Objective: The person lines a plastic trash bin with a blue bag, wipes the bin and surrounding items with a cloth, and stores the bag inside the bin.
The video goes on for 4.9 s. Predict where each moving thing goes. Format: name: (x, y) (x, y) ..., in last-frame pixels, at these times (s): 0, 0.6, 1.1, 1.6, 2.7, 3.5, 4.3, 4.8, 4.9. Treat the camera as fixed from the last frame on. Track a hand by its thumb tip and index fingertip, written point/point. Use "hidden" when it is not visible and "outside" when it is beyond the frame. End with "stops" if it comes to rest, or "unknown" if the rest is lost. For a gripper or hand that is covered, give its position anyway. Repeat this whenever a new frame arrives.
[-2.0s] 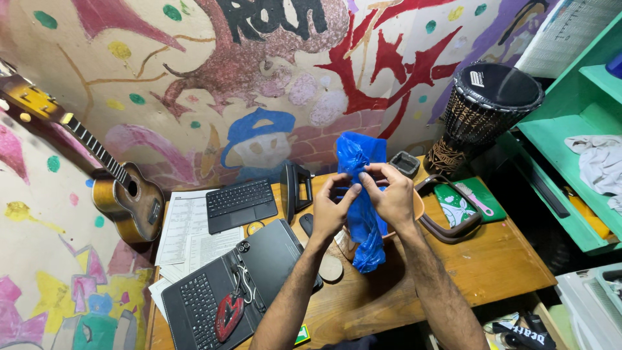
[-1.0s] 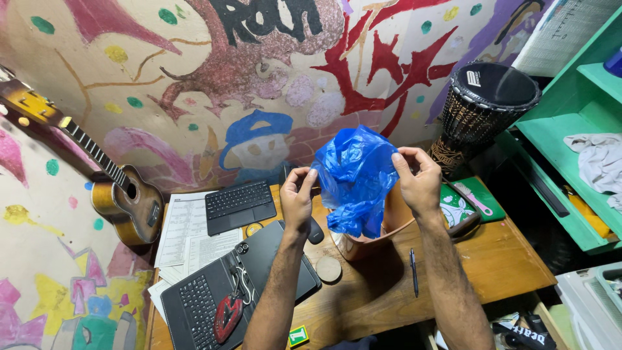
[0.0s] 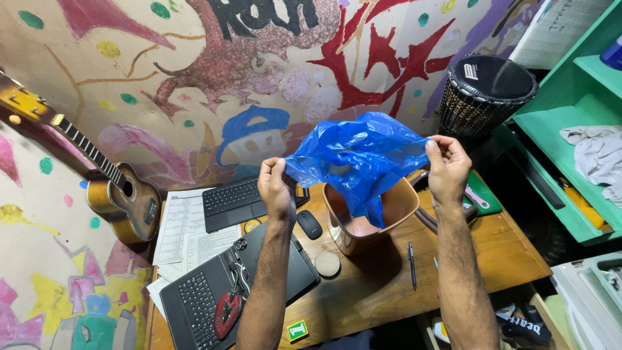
blue plastic bag: (362, 160) (361, 159) (371, 157) (370, 160) (355, 160) (372, 142) (368, 146) (371, 138) (371, 138)
left hand: (280, 160)/(282, 161) (276, 156)/(282, 156) (328, 189)/(303, 161) (357, 199)/(352, 187) (331, 178)/(329, 172) (306, 167)/(299, 163) (327, 168)/(307, 161) (352, 190)/(341, 173) (355, 191)/(349, 175)
right hand: (429, 142)/(429, 139) (433, 144)/(433, 141) (433, 144)/(435, 139) (427, 144)/(427, 139) (382, 182)/(386, 176) (433, 161)/(439, 160) (382, 181)/(382, 176) (397, 163)/(392, 161) (394, 165)/(391, 161)

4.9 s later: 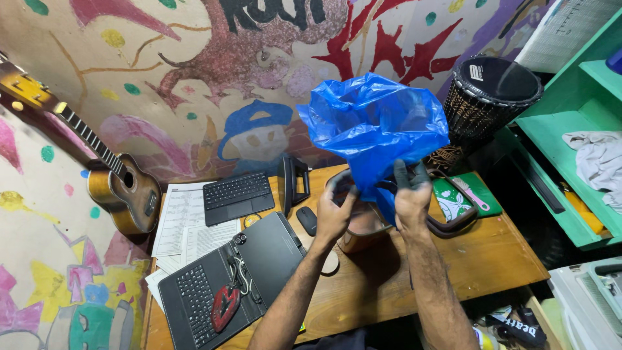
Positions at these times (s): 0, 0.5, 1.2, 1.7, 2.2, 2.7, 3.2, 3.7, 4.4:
blue plastic bag: (375, 136) (373, 134) (392, 150) (388, 156) (391, 162) (384, 160) (392, 160) stops
left hand: (358, 189)/(351, 173) (360, 183)/(362, 179) (340, 152)/(341, 150) (345, 155)/(345, 153) (351, 181)/(345, 176) (355, 188)/(355, 188) (335, 171)/(335, 168) (332, 172)/(333, 169) (326, 165)/(329, 160)
right hand: (397, 163)/(394, 159) (381, 173)/(393, 161) (447, 166)/(462, 161) (409, 190)/(429, 176) (410, 187)/(434, 176) (399, 188)/(423, 177) (414, 188)/(445, 178) (396, 206)/(395, 216) (397, 207)/(401, 214)

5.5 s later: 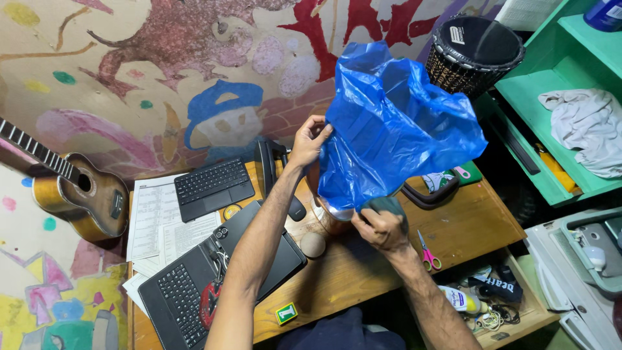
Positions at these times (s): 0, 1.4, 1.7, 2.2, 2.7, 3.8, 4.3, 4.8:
blue plastic bag: (394, 131) (369, 147) (366, 148) (356, 145) (341, 151) (361, 153) (365, 172) (346, 169)
left hand: (331, 127)/(331, 123) (315, 154)/(315, 150) (314, 155)/(314, 150) (311, 159)/(312, 152) (305, 158)/(293, 130) (358, 227)/(367, 223) (401, 152)/(401, 142) (384, 145)/(385, 134)
right hand: (356, 210)/(364, 218) (312, 224)/(317, 211) (301, 213)/(316, 200) (301, 215)/(314, 208) (374, 160)/(377, 154) (392, 162)/(395, 144) (395, 171)/(391, 163) (390, 185)/(383, 177)

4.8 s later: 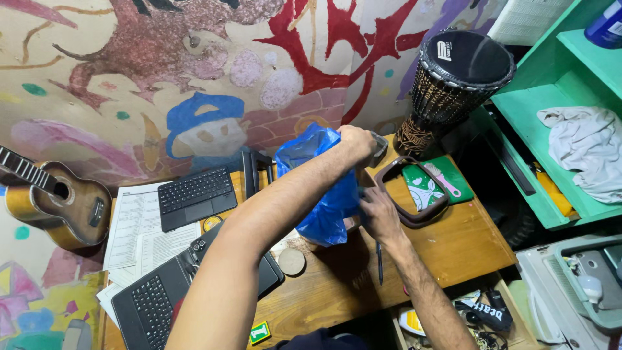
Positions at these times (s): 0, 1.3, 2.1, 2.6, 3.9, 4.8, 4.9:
left hand: (361, 166)/(363, 155) (332, 148)/(330, 139) (337, 149)/(335, 142) (367, 167)/(352, 142) (345, 149)/(343, 142) (346, 151)/(342, 142) (352, 150)/(343, 140)
right hand: (365, 209)/(357, 200) (376, 207)/(379, 189) (381, 204)/(385, 192) (378, 199)/(383, 189) (359, 172)/(362, 165) (361, 177)/(362, 173) (362, 175)/(363, 170)

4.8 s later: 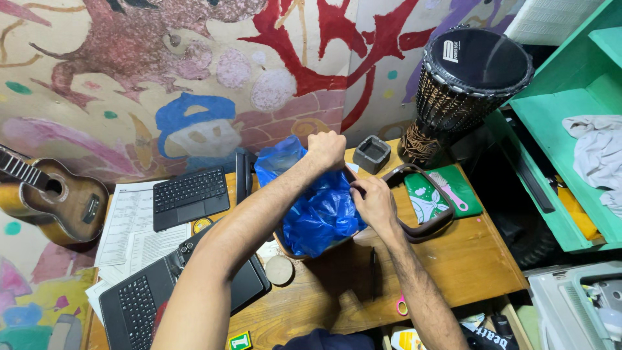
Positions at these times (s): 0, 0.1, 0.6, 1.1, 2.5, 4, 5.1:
blue plastic bag: (316, 202) (315, 204) (312, 210) (310, 200) (316, 199) (298, 201) (298, 201)
pink brush: (448, 192) (448, 192) (448, 192) (448, 192) (448, 192) (448, 196) (466, 196)
left hand: (339, 160)/(335, 150) (345, 160)/(336, 148) (334, 190)/(325, 178) (295, 256)/(298, 228) (295, 261)/(293, 239) (443, 243)/(449, 216) (440, 247)/(457, 216)
right hand: (351, 190)/(353, 185) (352, 189)/(354, 183) (352, 193)/(353, 184) (327, 223)/(330, 204) (370, 191)/(373, 184) (453, 211)/(457, 205) (466, 212)/(469, 211)

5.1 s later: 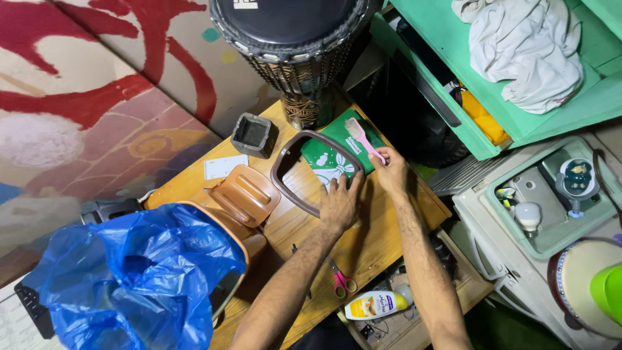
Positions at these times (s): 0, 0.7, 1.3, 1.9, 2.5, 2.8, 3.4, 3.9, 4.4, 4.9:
blue plastic bag: (136, 277) (136, 277) (164, 278) (193, 256) (194, 258) (188, 257) (188, 267) (187, 266) (188, 264) (195, 263)
pink brush: (364, 140) (303, 165) outside (100, 327) hidden hidden hidden hidden (152, 281) hidden
left hand: (353, 211)/(359, 172) (320, 302)/(320, 254) outside (130, 343)/(144, 328) (129, 347)/(133, 341) outside/(128, 349) outside outside/(135, 343) outside/(152, 343) outside
right hand: (371, 155)/(375, 152) (321, 189)/(328, 180) outside/(90, 337) (123, 307)/(120, 300) (168, 258)/(174, 251) (188, 248)/(195, 244) (205, 239)/(212, 236) (208, 237)/(215, 232) (167, 271)/(170, 263) (175, 258)/(174, 254)

